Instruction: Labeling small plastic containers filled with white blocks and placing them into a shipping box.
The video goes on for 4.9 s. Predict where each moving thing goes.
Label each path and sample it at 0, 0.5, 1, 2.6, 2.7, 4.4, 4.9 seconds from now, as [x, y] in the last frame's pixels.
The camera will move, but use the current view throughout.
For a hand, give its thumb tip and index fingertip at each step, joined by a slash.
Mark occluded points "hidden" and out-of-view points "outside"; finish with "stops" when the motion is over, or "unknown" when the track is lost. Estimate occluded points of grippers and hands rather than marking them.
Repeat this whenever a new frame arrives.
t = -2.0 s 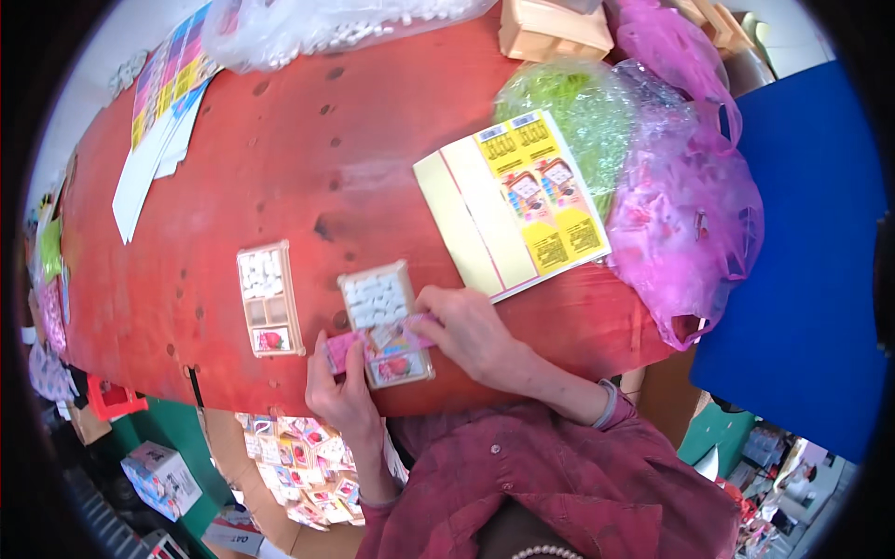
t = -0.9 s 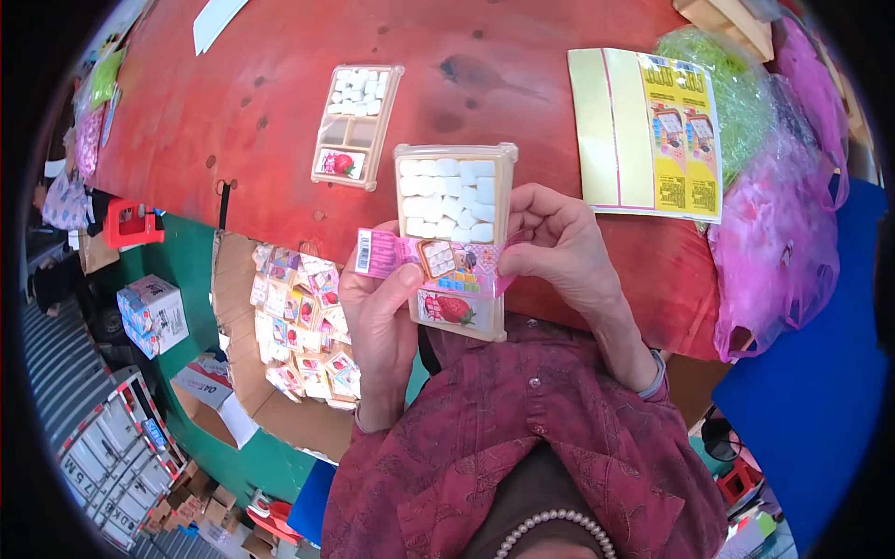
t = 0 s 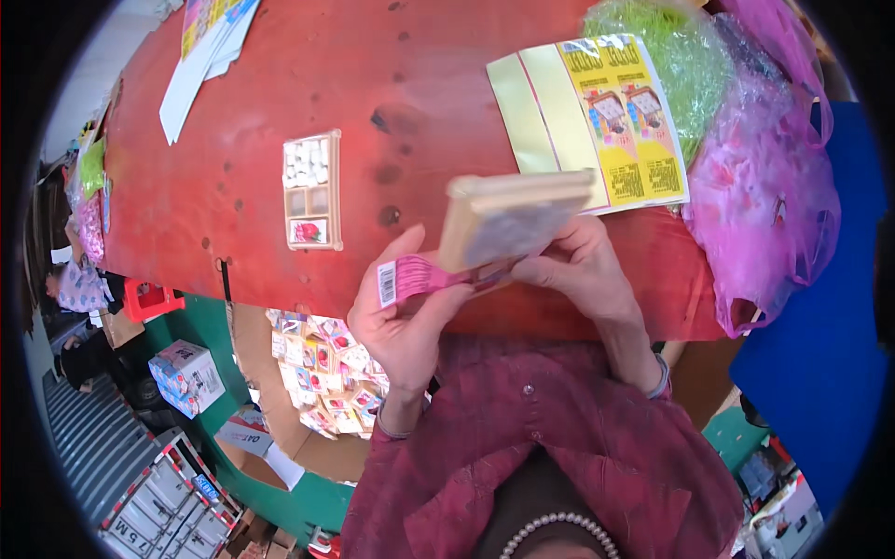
beige plastic container of white blocks: [506, 226] [583, 303] [616, 340] [625, 322] [623, 318] [489, 248] [461, 249]
pink label strip: [436, 277] [503, 295] [540, 327] [576, 334] [575, 330] [498, 276] [471, 281]
left hand: [459, 282]/[408, 222] [503, 283]/[526, 239] [547, 352]/[555, 286] [578, 324]/[576, 301] [577, 322]/[574, 300] [494, 284]/[492, 249] [458, 278]/[457, 247]
right hand: [516, 269]/[509, 246] [585, 284]/[552, 283] [609, 321]/[584, 315] [632, 303]/[589, 292] [631, 301]/[587, 289] [516, 282]/[510, 247] [499, 284]/[496, 258]

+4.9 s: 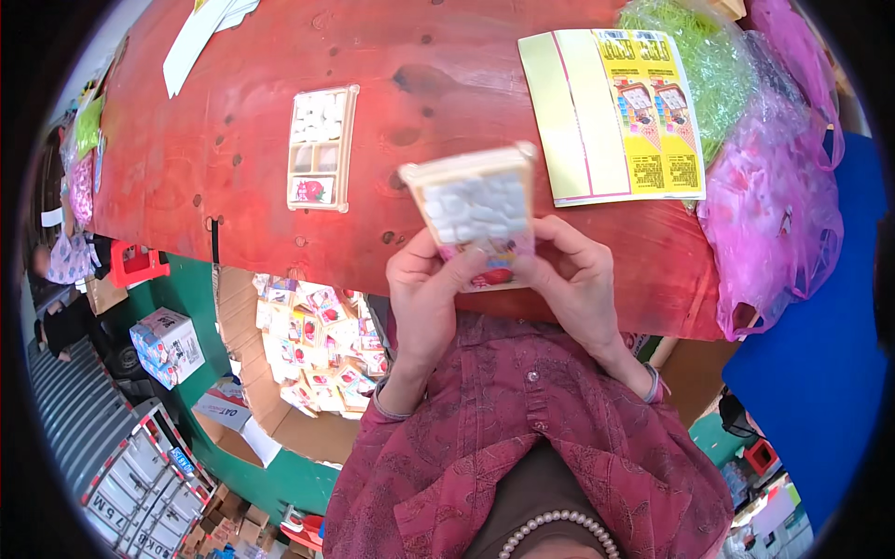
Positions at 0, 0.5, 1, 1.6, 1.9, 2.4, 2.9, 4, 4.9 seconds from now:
beige plastic container of white blocks: [477, 219] [348, 308] [353, 364] [283, 348] [293, 334] [301, 326] [305, 398] hidden hidden
pink label strip: [485, 254] [364, 330] [358, 371] [296, 357] [303, 345] [316, 341] [312, 402] hidden hidden
yellow label strip: [636, 109] [636, 109] [636, 109] [636, 109] [636, 109] [636, 109] [636, 109] [636, 109] [624, 144]
yellow label backing sheets: [615, 116] [615, 116] [615, 116] [615, 116] [615, 116] [615, 116] [615, 116] [604, 96] [632, 181]
left hand: [472, 249]/[473, 217] [353, 334]/[349, 318] [350, 368]/[345, 355] [278, 339]/[309, 338] [289, 329]/[326, 323] [316, 334]/[336, 321] [288, 384]/[305, 377] [547, 33]/[528, 16] [592, 165]/[598, 164]
right hand: [515, 260]/[513, 233] [486, 292]/[470, 271] [487, 286]/[477, 272] [435, 320]/[420, 307] [378, 365]/[339, 350] [386, 381]/[342, 358] [420, 328]/[404, 298] [611, 196]/[600, 165] [621, 181]/[637, 143]

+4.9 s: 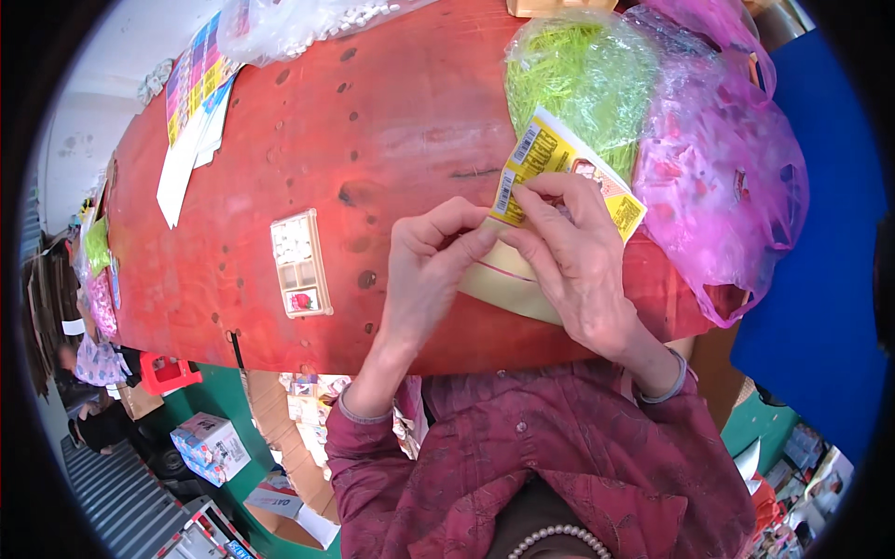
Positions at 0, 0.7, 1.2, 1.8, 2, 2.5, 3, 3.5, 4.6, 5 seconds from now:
beige plastic container of white blocks: [299, 264] [299, 264] [299, 264] [299, 264] [299, 264] [301, 271] [428, 265] stops
yellow label strip: [515, 198] [537, 213] [543, 213] [774, 211] [810, 241] [744, 213] [602, 253] [441, 286] [439, 276] [440, 277]
yellow label backing sheets: [545, 224] [561, 240] [565, 241] [572, 149] [604, 96] [516, 193] stops
left hand: [494, 228]/[503, 224] [528, 265]/[532, 256] [538, 263]/[536, 255] [461, 156]/[476, 147] [514, 87]/[513, 83] [303, 267]/[277, 252] [443, 289]/[400, 252] [411, 321]/[421, 276] [401, 274]/[400, 272] [406, 277]/[405, 277]
right hand: [525, 232]/[525, 193] [556, 260]/[542, 235] [562, 239]/[555, 227] [818, 252]/[818, 223] [831, 280]/[833, 255] [776, 236]/[766, 191] [668, 236]/[645, 229] [487, 323]/[473, 266] [475, 272]/[489, 261] [473, 271]/[489, 262]

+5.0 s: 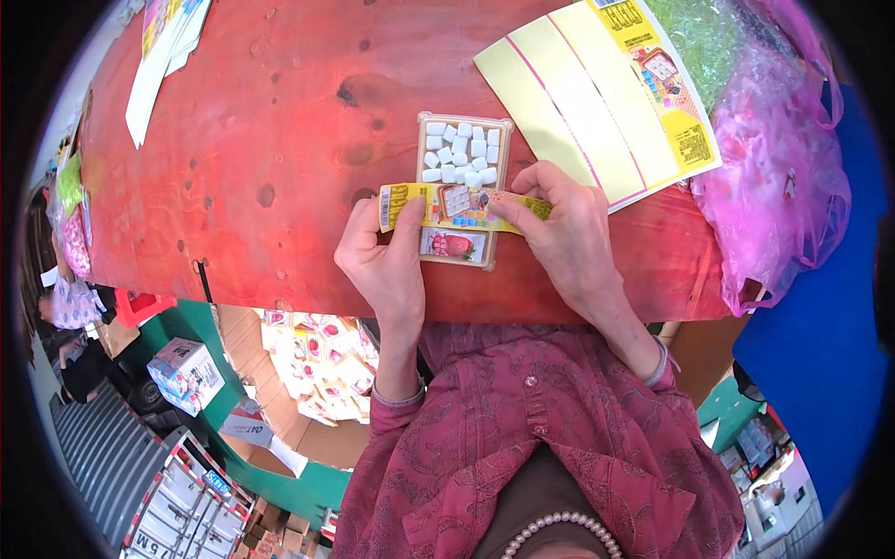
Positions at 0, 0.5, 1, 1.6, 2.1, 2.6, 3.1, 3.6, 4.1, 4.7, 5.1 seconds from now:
beige plastic container of white blocks: [460, 189] [431, 233] [401, 293] [362, 308] [491, 376] [544, 408] [542, 390] [545, 382] [546, 378] [490, 274] [458, 272]
yellow label strip: [461, 207] [435, 249] [415, 304] [386, 326] [468, 344] [506, 378] [508, 359] [517, 361] [517, 360] [493, 298] [474, 285]
left hand: [415, 201]/[413, 202] [397, 252]/[392, 255] [395, 323]/[383, 317] [374, 345]/[345, 326] [441, 374]/[431, 345] [493, 382]/[493, 356] [492, 363]/[495, 346] [514, 365]/[524, 341] [522, 352]/[511, 332] [439, 274]/[473, 269] [457, 287]/[459, 253]
right hand: [501, 204]/[520, 196] [470, 240]/[493, 223] [446, 285]/[470, 259] [438, 308]/[457, 288] [498, 350]/[470, 337] [535, 377]/[519, 364] [536, 368]/[537, 354] [543, 370]/[544, 360] [546, 372]/[540, 359] [520, 295]/[503, 255] [507, 290]/[492, 240]

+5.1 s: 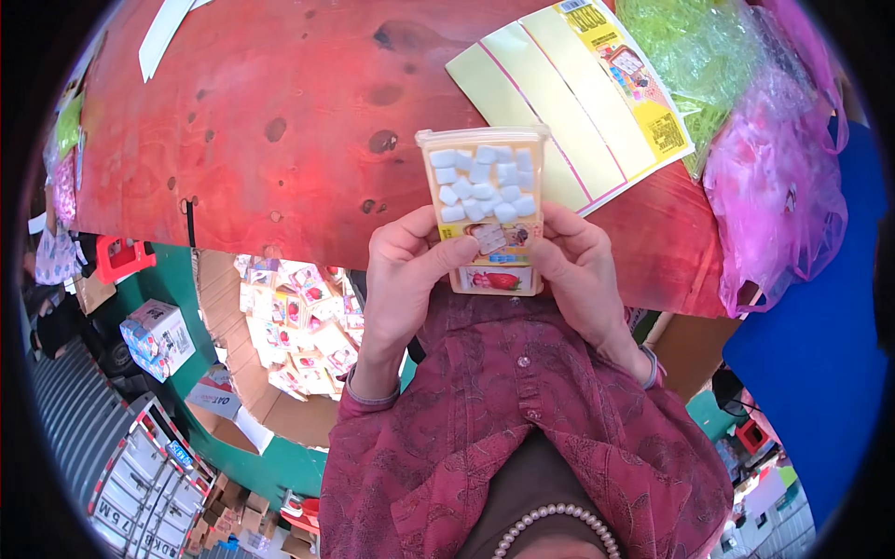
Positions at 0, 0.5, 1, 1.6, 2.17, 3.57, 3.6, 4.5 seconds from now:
beige plastic container of white blocks: [487, 212] [462, 223] [377, 281] [290, 355] hidden hidden hidden hidden
yellow label strip: [489, 240] [471, 252] [392, 299] hidden hidden hidden hidden hidden
yellow label backing sheets: [576, 101] [576, 101] [576, 101] [576, 101] [576, 101] [581, 100] [590, 97] [639, 85]
left hand: [473, 239]/[477, 206] [448, 254]/[457, 219] [378, 311]/[377, 288] [297, 363]/[295, 356] [247, 267]/[248, 246] [524, 55]/[514, 21] [536, 45]/[526, 12] outside
right hand: [525, 248]/[512, 199] [499, 265]/[499, 204] [488, 261]/[473, 225] [494, 252]/[480, 229] [592, 192]/[602, 158] [706, 151]/[719, 131] [716, 151]/[729, 130] outside

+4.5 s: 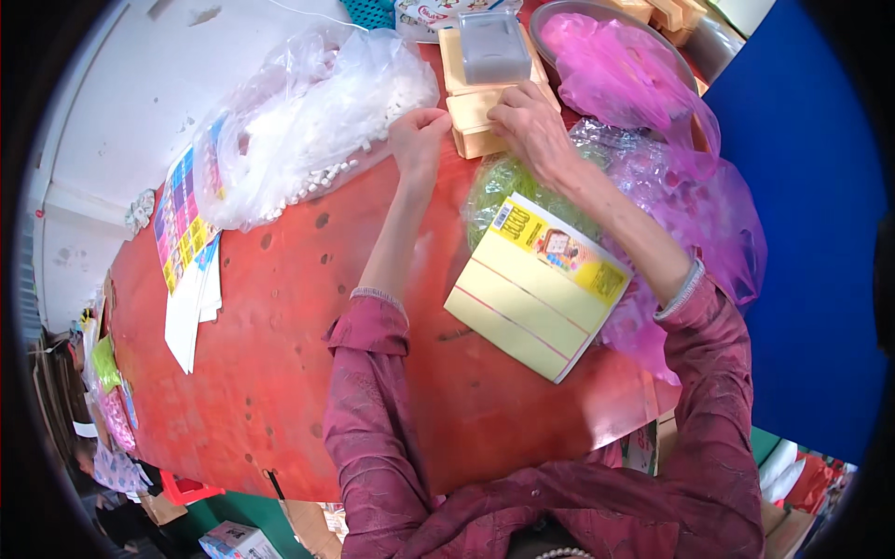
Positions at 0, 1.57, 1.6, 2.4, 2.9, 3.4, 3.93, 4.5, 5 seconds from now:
left hand: [443, 114]/[443, 117] [458, 116]/[452, 117] [459, 115]/[452, 116] [456, 107]/[451, 111] [457, 108]/[451, 111] [456, 107]/[452, 117] [460, 126]/[459, 131] stops

